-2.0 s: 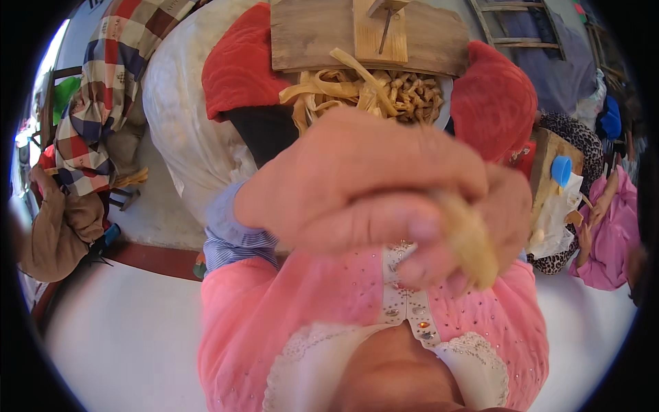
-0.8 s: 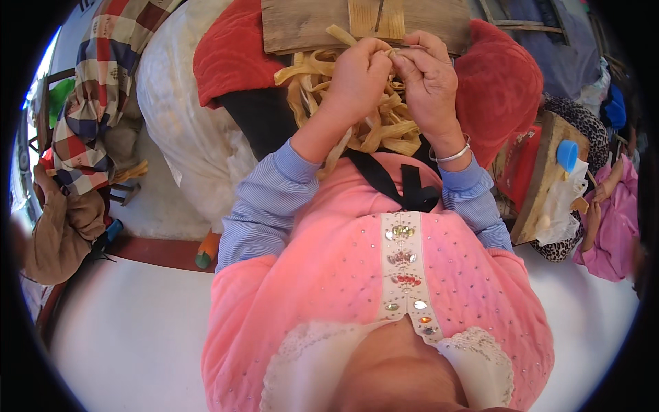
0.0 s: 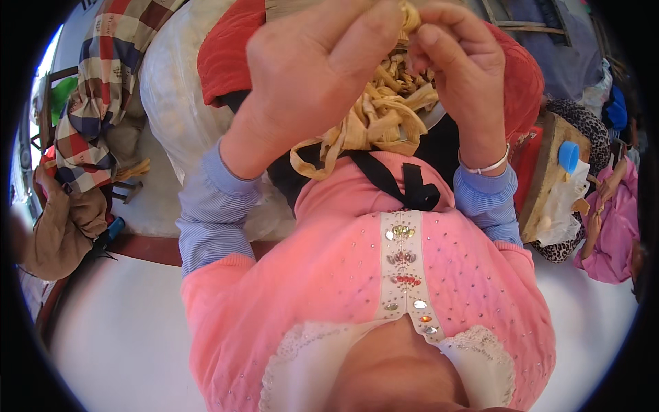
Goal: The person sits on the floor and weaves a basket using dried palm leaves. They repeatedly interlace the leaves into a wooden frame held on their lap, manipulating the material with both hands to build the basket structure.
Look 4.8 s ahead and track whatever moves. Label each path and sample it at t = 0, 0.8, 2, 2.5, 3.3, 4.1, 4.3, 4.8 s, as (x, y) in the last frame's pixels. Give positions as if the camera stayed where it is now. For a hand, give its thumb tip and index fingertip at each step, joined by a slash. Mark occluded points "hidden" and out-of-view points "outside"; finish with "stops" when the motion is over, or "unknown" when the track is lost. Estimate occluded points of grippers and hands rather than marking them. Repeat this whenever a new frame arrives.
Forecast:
pale yellow dried strip: (408, 19) (399, 67) (386, 76) (388, 78) (383, 18) (410, 67) (392, 152) (395, 42)
left hand: (375, 37)/(395, 13) (384, 90)/(395, 74) (387, 90)/(382, 98) (369, 76)/(367, 86) (361, 13)/(368, 14) (386, 71)/(398, 88) (387, 89)/(386, 87) (397, 62)/(400, 55)
right hand: (422, 34)/(407, 12) (403, 78)/(401, 60) (395, 81)/(384, 68) (404, 79)/(386, 64) (408, 16)/(403, 15) (417, 17)/(427, 22) (397, 130)/(399, 125) (395, 40)/(393, 29)

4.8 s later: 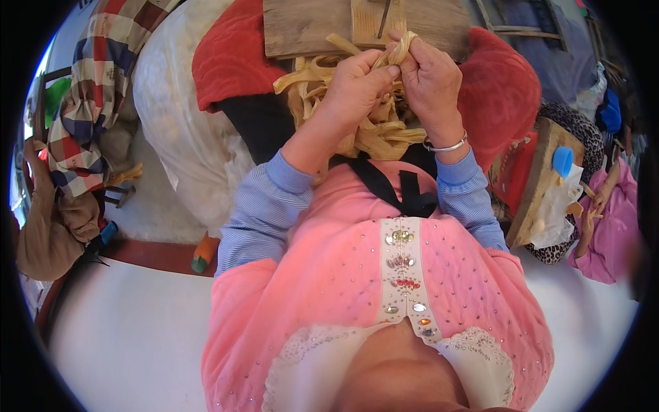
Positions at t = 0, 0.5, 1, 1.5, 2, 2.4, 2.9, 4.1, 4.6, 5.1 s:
pale yellow dried strip: (397, 49) (406, 76) (403, 60) (383, 95) (398, 88) (376, 32) (396, 47) (401, 98) (428, 48) (404, 70)
left hand: (399, 70)/(401, 63) (389, 84)/(397, 69) (404, 74)/(387, 73) (372, 115)/(372, 120) (377, 83)/(370, 87) (353, 28)/(353, 46) (384, 40)/(383, 47) (384, 108)/(377, 112) (423, 70)/(432, 66) (385, 80)/(391, 65)
right hand: (398, 47)/(396, 36) (403, 68)/(386, 75) (406, 68)/(401, 65) (466, 37)/(454, 33) (418, 101)/(419, 92) (448, 45)/(435, 42) (416, 41)/(404, 37) (403, 58)/(419, 70) (414, 50)/(403, 29) (396, 69)/(388, 74)

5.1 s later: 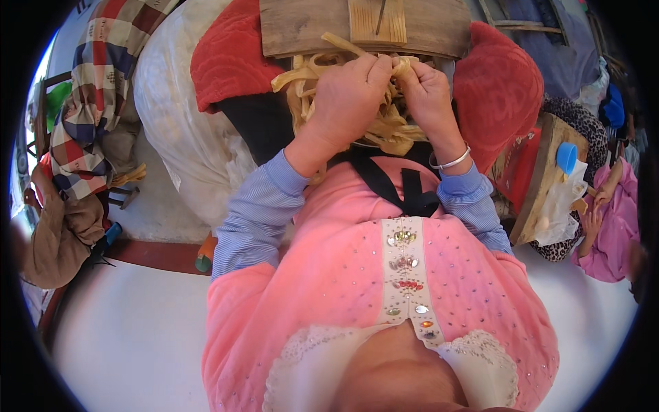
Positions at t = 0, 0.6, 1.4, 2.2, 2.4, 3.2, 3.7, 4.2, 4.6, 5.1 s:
pale yellow dried strip: (402, 66) (404, 48) (397, 65) (410, 57) (406, 55) (380, 25) (410, 73) (439, 34) (393, 50) (396, 73)
left hand: (383, 76)/(389, 61) (401, 54)/(394, 53) (382, 63)/(379, 65) (380, 50)/(377, 45) (389, 54)/(386, 53) (353, 8)/(351, 10) (388, 82)/(388, 96) (425, 69)/(428, 53) (381, 66)/(383, 55) (390, 85)/(390, 61)
right hand: (394, 65)/(386, 70) (406, 61)/(404, 54) (410, 62)/(405, 64) (436, 41)/(412, 36) (426, 49)/(412, 50) (401, 20)/(400, 17) (411, 28)/(425, 35) (429, 33)/(415, 16) (396, 45)/(391, 39) (396, 69)/(380, 66)

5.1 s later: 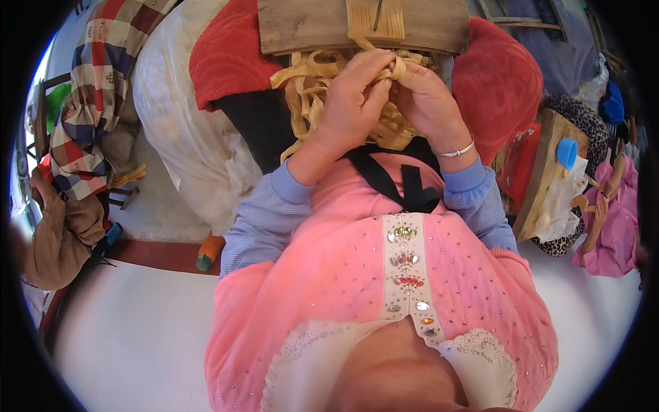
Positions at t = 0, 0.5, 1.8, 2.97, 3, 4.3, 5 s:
pale yellow dried strip: (395, 69) (393, 47) (381, 13) (422, 61) (423, 55) (400, 54) (395, 51)
left hand: (390, 81)/(390, 57) (376, 62)/(381, 71) (361, 7)/(363, 9) (400, 44)/(416, 64) (401, 47)/(416, 62) (387, 67)/(393, 77) (380, 49)/(378, 63)
right hand: (396, 65)/(379, 62) (404, 48)/(403, 43) (402, 12)/(400, 14) (407, 61)/(387, 56) (406, 52)/(387, 45) (411, 47)/(407, 43) (412, 47)/(402, 48)

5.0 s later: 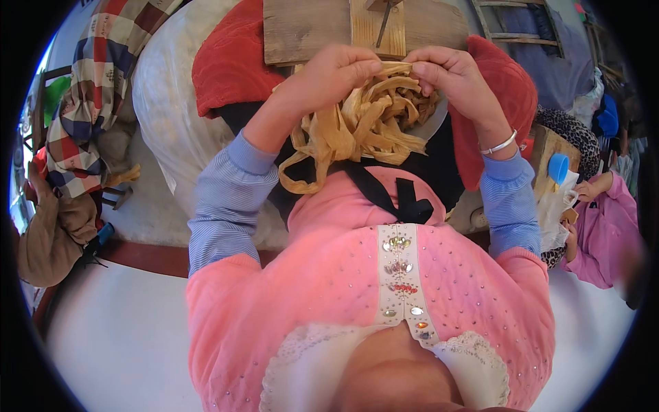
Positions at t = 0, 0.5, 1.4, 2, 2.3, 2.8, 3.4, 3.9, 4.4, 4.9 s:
pale yellow dried strip: (394, 69) (370, 29) (391, 55) (383, 74) (390, 96) (388, 73) (402, 76) (399, 81) (398, 105) (403, 93)
left hand: (380, 67)/(378, 80) (354, 21)/(350, 26) (373, 57)/(387, 68) (370, 82)/(375, 65) (376, 104)/(387, 78) (383, 85)/(381, 81) (402, 100)/(408, 107) (384, 95)/(383, 80) (394, 105)/(389, 100) (378, 96)/(372, 102)
right hand: (411, 66)/(402, 66) (406, 37)/(406, 33) (383, 49)/(367, 42) (381, 73)/(372, 82) (394, 91)/(369, 93) (390, 91)/(386, 84) (419, 52)/(404, 43) (416, 82)/(413, 80) (407, 110)/(411, 104) (433, 76)/(429, 73)

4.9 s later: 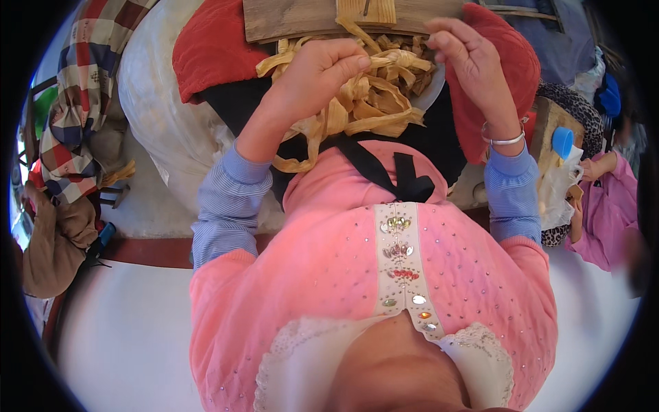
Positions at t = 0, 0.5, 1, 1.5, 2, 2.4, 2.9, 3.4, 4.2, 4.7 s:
pale yellow dried strip: (396, 61) outside (382, 12) (388, 44) (382, 101) hidden hidden hidden hidden hidden
long pale yellow dried strip: hidden hidden hidden hidden hidden hidden (385, 217) (325, 93) (406, 80) (410, 61)
left hand: (369, 64)/(364, 71) outside outside outside (365, 101)/(365, 91) (384, 97)/(384, 92) (323, 239)/(343, 201) (199, 95)/(232, 90) (411, 86)/(407, 64) (399, 50)/(383, 49)
right hand: (429, 43)/(424, 40) outside/(393, 2) (402, 21)/(392, 12) (398, 51)/(389, 48) (402, 110)/(401, 98) (402, 121)/(400, 111) (454, 227)/(450, 198) (428, 126)/(432, 119) (409, 97)/(405, 82) (408, 41)/(403, 59)

